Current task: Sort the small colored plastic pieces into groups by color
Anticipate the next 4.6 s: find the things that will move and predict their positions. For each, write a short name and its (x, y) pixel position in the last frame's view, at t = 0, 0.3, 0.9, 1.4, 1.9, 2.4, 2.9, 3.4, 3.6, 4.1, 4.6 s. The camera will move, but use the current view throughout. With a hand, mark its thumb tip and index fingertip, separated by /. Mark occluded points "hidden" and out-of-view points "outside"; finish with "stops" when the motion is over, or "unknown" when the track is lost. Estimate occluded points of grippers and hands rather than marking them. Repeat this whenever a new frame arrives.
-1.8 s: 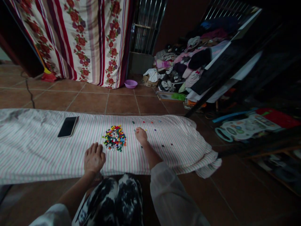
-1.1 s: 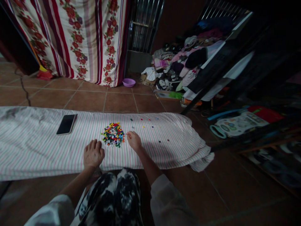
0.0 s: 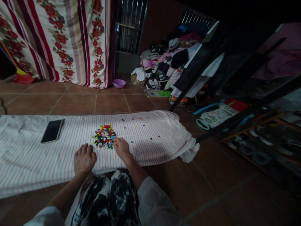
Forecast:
peach plastic piece: (115, 140) (115, 141) (125, 138) (150, 129) (152, 126) stops
right hand: (115, 144)/(114, 142) (115, 144)/(114, 143) (126, 140)/(124, 138) (151, 129)/(150, 128) (152, 126)/(151, 127) (152, 126)/(151, 127) (152, 126)/(151, 124) (125, 133)/(123, 133) (116, 140)/(114, 140) (109, 144)/(108, 144) (107, 144)/(106, 143)

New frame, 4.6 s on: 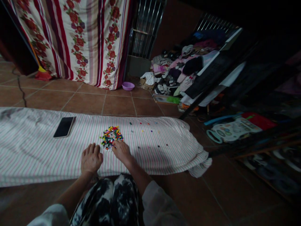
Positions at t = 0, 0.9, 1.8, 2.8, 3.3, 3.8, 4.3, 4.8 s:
dark blue plastic piece: hidden (146, 136) (152, 132) stops
right hand: (113, 147)/(113, 146) (147, 137)/(146, 136) (153, 133)/(153, 133) (146, 135)/(144, 134) (120, 141)/(118, 141) stops

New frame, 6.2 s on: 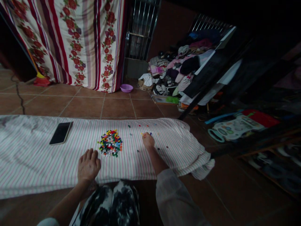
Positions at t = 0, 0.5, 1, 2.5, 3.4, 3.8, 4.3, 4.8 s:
red plastic piece: hidden hidden hidden hidden (120, 137) (140, 128) stops

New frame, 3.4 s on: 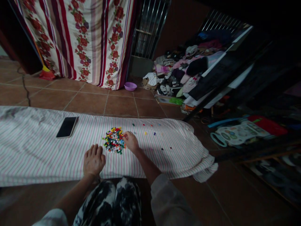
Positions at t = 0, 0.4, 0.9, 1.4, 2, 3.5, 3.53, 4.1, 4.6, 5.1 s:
red plastic piece: (125, 135) (144, 127) stops
orange plastic piece: hidden hidden hidden hidden hidden (138, 136) (140, 135) (154, 127) (152, 126) (152, 126)
right hand: (125, 138)/(123, 136) (144, 129)/(141, 128) (147, 127)/(145, 124) (147, 127)/(144, 124) (133, 136)/(131, 135) (139, 137)/(137, 136) (141, 136)/(139, 135) (155, 128)/(153, 127) stops

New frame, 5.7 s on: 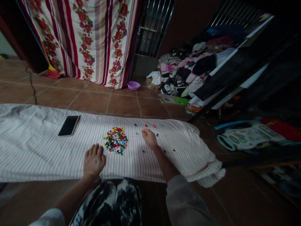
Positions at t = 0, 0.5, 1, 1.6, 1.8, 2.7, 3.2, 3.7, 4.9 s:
light blue plastic piece: hidden hidden hidden hidden (124, 143) (137, 136) (162, 128) stops
right hand: (144, 134)/(141, 132) (127, 147)/(125, 147) (128, 148)/(125, 147) (125, 147)/(123, 145) (124, 146)/(122, 145) (137, 138)/(135, 137) (163, 129)/(160, 127) (164, 128)/(162, 125) (127, 152)/(123, 148)

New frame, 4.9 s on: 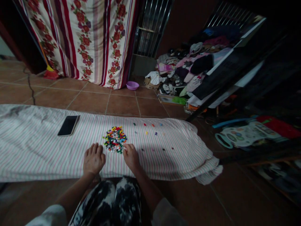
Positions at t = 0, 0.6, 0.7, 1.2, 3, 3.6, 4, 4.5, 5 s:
gray plastic piece: hidden (123, 148) (123, 148) (125, 147) (133, 136) (137, 134) stops
right hand: (126, 150)/(122, 147) (125, 150)/(123, 148) (125, 149)/(124, 149) (127, 149)/(125, 146) (134, 137)/(134, 135) (140, 135)/(138, 135) (138, 135)/(136, 133) (133, 140)/(131, 138) (126, 147)/(125, 146)

